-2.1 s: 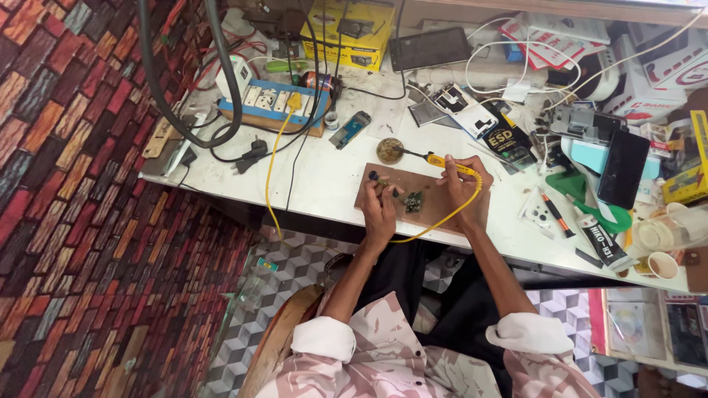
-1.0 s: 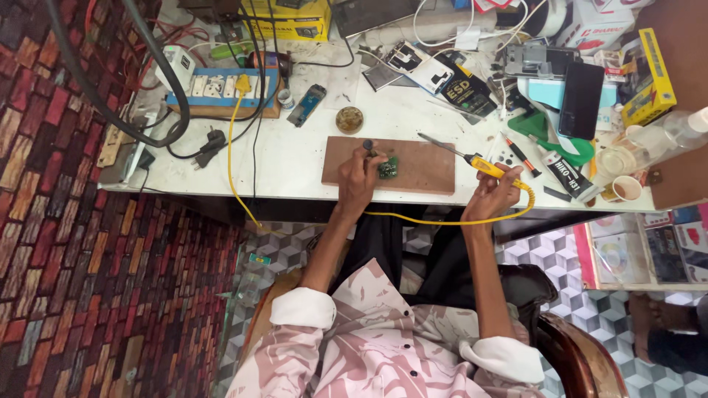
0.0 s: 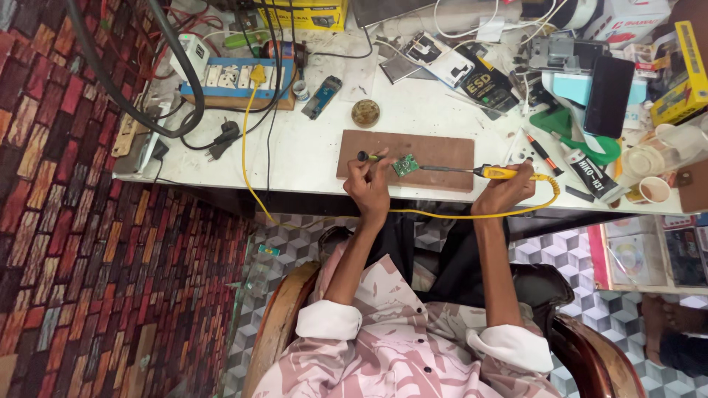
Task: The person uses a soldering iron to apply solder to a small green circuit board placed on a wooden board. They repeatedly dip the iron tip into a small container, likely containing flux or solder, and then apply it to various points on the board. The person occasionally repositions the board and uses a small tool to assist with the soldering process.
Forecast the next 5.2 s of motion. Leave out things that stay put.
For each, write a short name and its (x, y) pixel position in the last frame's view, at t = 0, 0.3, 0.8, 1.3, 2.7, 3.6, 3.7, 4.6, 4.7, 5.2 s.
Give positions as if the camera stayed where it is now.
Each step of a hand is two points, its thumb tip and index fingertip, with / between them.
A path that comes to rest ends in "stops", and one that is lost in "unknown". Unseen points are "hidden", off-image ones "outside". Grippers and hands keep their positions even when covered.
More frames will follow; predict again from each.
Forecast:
yellow soldering iron: (492, 172) (498, 175) (498, 178) (499, 178) (485, 173) (483, 162) stops
small black-capped screwdriver: (368, 157) (368, 160) (373, 164) (389, 133) (393, 150) stops
left hand: (384, 158)/(372, 161) (383, 161)/(372, 167) (388, 166)/(379, 170) (396, 141)/(390, 137) (410, 159)/(393, 157) stops
right hand: (531, 162)/(511, 175) (537, 168)/(521, 177) (540, 172)/(523, 180) (541, 172)/(522, 180) (526, 168)/(501, 175) (525, 159)/(503, 165) (524, 158)/(502, 166) stops

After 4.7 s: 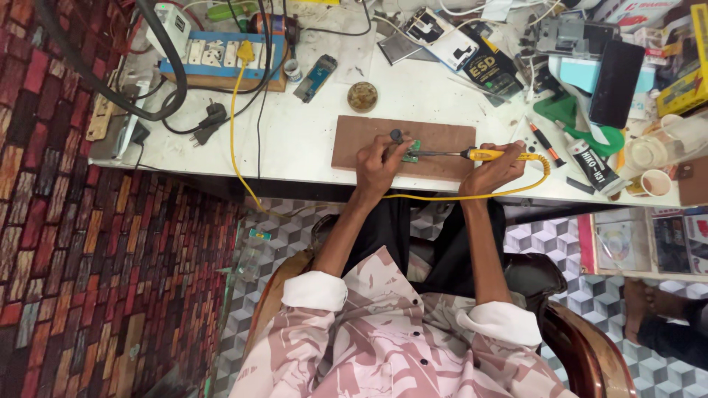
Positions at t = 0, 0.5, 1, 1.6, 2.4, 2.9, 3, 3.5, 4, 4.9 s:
yellow soldering iron: (477, 154) (478, 151) (478, 151) (470, 140) (450, 128) (451, 138) (457, 145) (495, 163) (500, 174) (491, 170)
small black-capped screwdriver: (397, 138) (394, 134) (397, 137) (400, 141) (400, 142) (398, 139) (398, 142) (374, 149) (401, 129) (406, 133)
left hand: (407, 143)/(397, 138) (408, 143)/(395, 140) (409, 144)/(397, 141) (413, 146)/(400, 142) (412, 146)/(399, 143) (412, 147)/(398, 148) (412, 146)/(395, 152) (391, 151)/(383, 152) (404, 141)/(404, 132) (409, 144)/(405, 136)
right hand: (523, 143)/(497, 154) (524, 143)/(497, 152) (523, 143)/(497, 151) (507, 116)/(488, 134) (450, 118)/(456, 118) (456, 131)/(464, 131) (469, 133)/(477, 136) (535, 155)/(519, 168) (542, 168)/(524, 178) (526, 160)/(514, 173)

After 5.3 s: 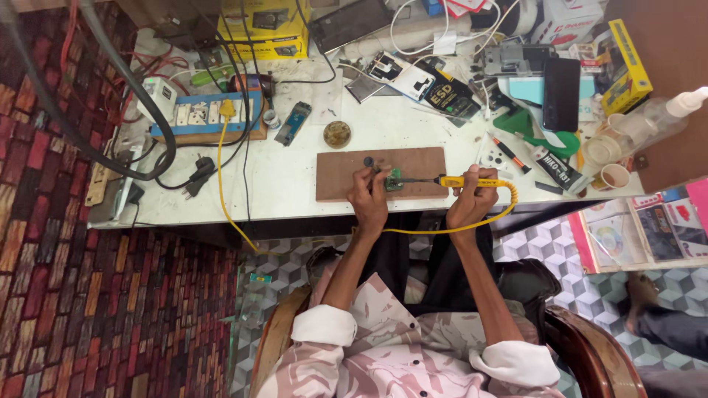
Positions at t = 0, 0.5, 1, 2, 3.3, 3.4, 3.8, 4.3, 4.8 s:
yellow soldering iron: (449, 181) (451, 179) (446, 165) (424, 154) (412, 156) (418, 151) (427, 160) (420, 153) (419, 154)
small black-capped screwdriver: (371, 165) (378, 161) (384, 149) hidden (376, 157) (376, 156) (382, 160) (389, 165) (380, 152)
left hand: (381, 171)/(374, 169) (386, 167)/(379, 164) (383, 170)/(383, 161) (384, 179)/(383, 175) (386, 170)/(370, 157) (384, 170)/(357, 149) (396, 176)/(393, 157) (392, 172)/(391, 150) (386, 165)/(377, 142)
right hand: (474, 166)/(467, 178) (478, 163)/(470, 177) (451, 158)/(453, 169) (416, 150)/(412, 134) (408, 143)/(423, 154) (406, 144)/(421, 155) (409, 140)/(419, 145) (420, 148)/(429, 150) (413, 152)/(424, 157)

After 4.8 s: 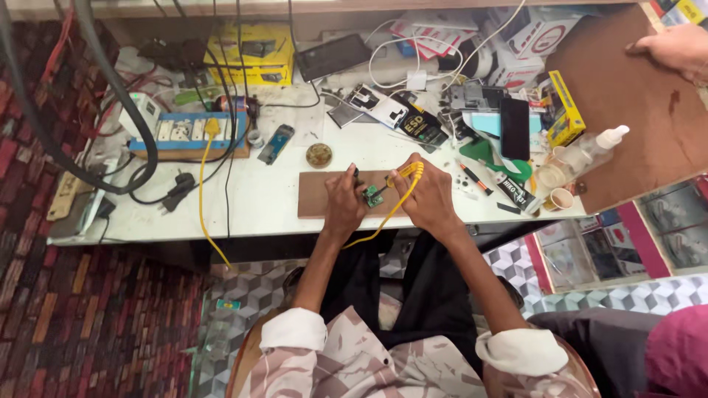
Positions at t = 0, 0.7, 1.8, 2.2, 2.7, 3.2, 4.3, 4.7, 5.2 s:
yellow soldering iron: (399, 176) (397, 177) (404, 179) (474, 180) (449, 198) (436, 200) (436, 200) (432, 198) (438, 200)
left hand: (362, 190)/(354, 168) (367, 196)/(360, 185) (365, 189)/(351, 170) (366, 191)/(353, 172) (362, 191)/(354, 171) (370, 193)/(367, 179) (368, 193)/(364, 180) (367, 190)/(360, 176) (366, 190)/(360, 176)
right hand: (394, 173)/(403, 179) (387, 173)/(402, 176) (405, 168)/(412, 178) (497, 176)/(490, 183) (466, 190)/(462, 199) (455, 191)/(453, 200) (452, 192)/(452, 200) (452, 190)/(450, 199) (460, 189)/(451, 198)

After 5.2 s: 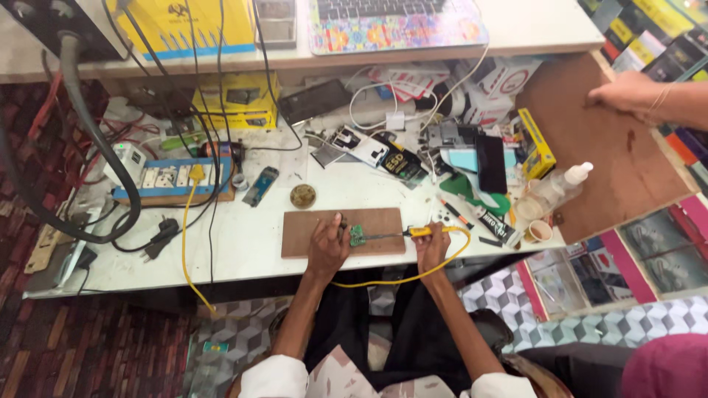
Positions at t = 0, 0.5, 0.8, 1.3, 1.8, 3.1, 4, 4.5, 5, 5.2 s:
right hand: (437, 220)/(430, 230) (437, 225)/(432, 230) (430, 223)/(426, 233) (433, 227)/(430, 237) (434, 232)/(429, 240) (428, 225)/(428, 234) (429, 218)/(429, 228) (422, 218)/(421, 229) stops

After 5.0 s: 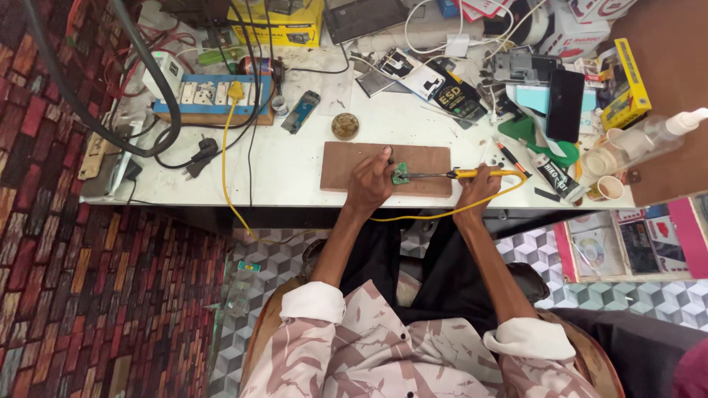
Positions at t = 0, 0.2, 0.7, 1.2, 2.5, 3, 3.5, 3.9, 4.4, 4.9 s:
yellow soldering iron: (464, 174) (464, 172) (444, 161) (429, 159) (394, 119) (400, 123) (424, 118) (477, 170) (462, 176) (462, 174)
small black-capped screwdriver: (391, 160) (391, 162) (393, 160) (393, 161) (390, 159) (382, 158) (374, 157) (382, 161) (384, 160) (389, 159)
right hand: (489, 163)/(481, 172) (490, 160)/(485, 169) (455, 142)/(457, 155) (421, 150)/(435, 158) (408, 117)/(402, 117) (407, 120)/(403, 120) (452, 121)/(441, 121) (502, 163)/(493, 166) (486, 165)/(478, 174) (485, 162)/(478, 170)

